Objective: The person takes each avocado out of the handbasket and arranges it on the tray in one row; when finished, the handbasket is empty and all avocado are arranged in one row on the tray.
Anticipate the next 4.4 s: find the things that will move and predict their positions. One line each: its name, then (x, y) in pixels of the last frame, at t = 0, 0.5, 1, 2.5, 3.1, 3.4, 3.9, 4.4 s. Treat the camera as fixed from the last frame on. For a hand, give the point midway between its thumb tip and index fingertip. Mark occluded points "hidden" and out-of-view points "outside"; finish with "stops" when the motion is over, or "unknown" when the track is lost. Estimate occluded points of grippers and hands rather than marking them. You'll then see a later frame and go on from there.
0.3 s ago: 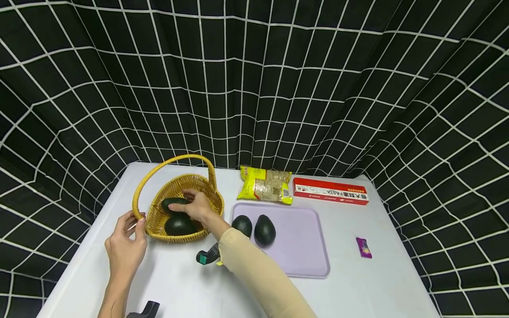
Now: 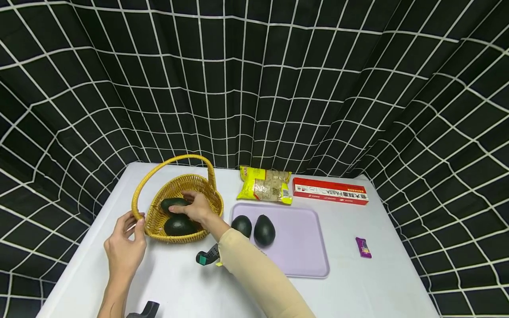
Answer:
dark green avocado: (174, 207) (175, 206) (175, 206) (185, 197) (194, 195) (198, 194) (212, 196) (227, 192)
right hand: (181, 201) (182, 201) (181, 202) (191, 193) (200, 191) (205, 191) (220, 192) (235, 190)

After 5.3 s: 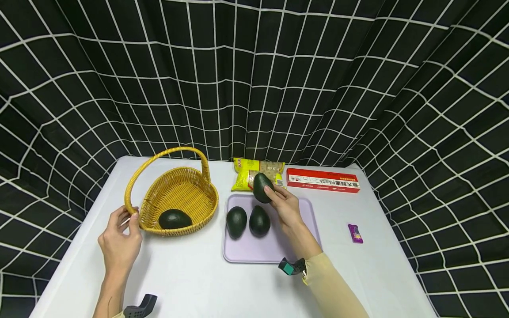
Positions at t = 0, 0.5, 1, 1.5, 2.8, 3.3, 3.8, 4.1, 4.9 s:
dark green avocado: (263, 187) (277, 197) (284, 206) (286, 216) stops
right hand: (272, 186) (287, 196) (293, 205) (294, 214) (295, 212) (294, 210) (292, 204) (276, 192) (290, 211)

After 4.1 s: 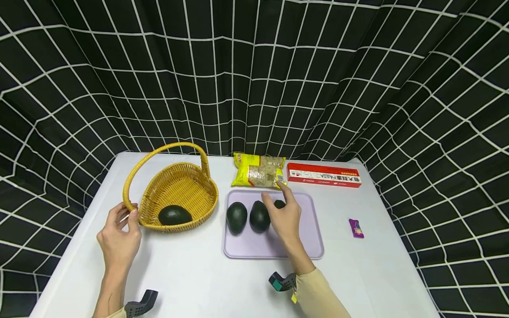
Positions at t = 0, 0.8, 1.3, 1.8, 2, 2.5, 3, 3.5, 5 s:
right hand: (276, 188) (291, 207) (295, 206) (270, 183) (242, 178) (184, 184) (169, 195) (170, 197) (169, 211)

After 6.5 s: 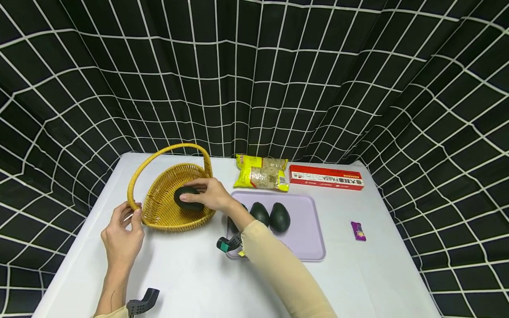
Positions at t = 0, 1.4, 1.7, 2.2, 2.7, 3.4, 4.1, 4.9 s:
dark green avocado: (189, 199) (235, 186) (247, 186) (267, 188) (281, 193) (300, 201) (302, 214) (299, 217)
right hand: (187, 191) (240, 176) (252, 175) (273, 177) (289, 182) (310, 190) (311, 202) (307, 205)

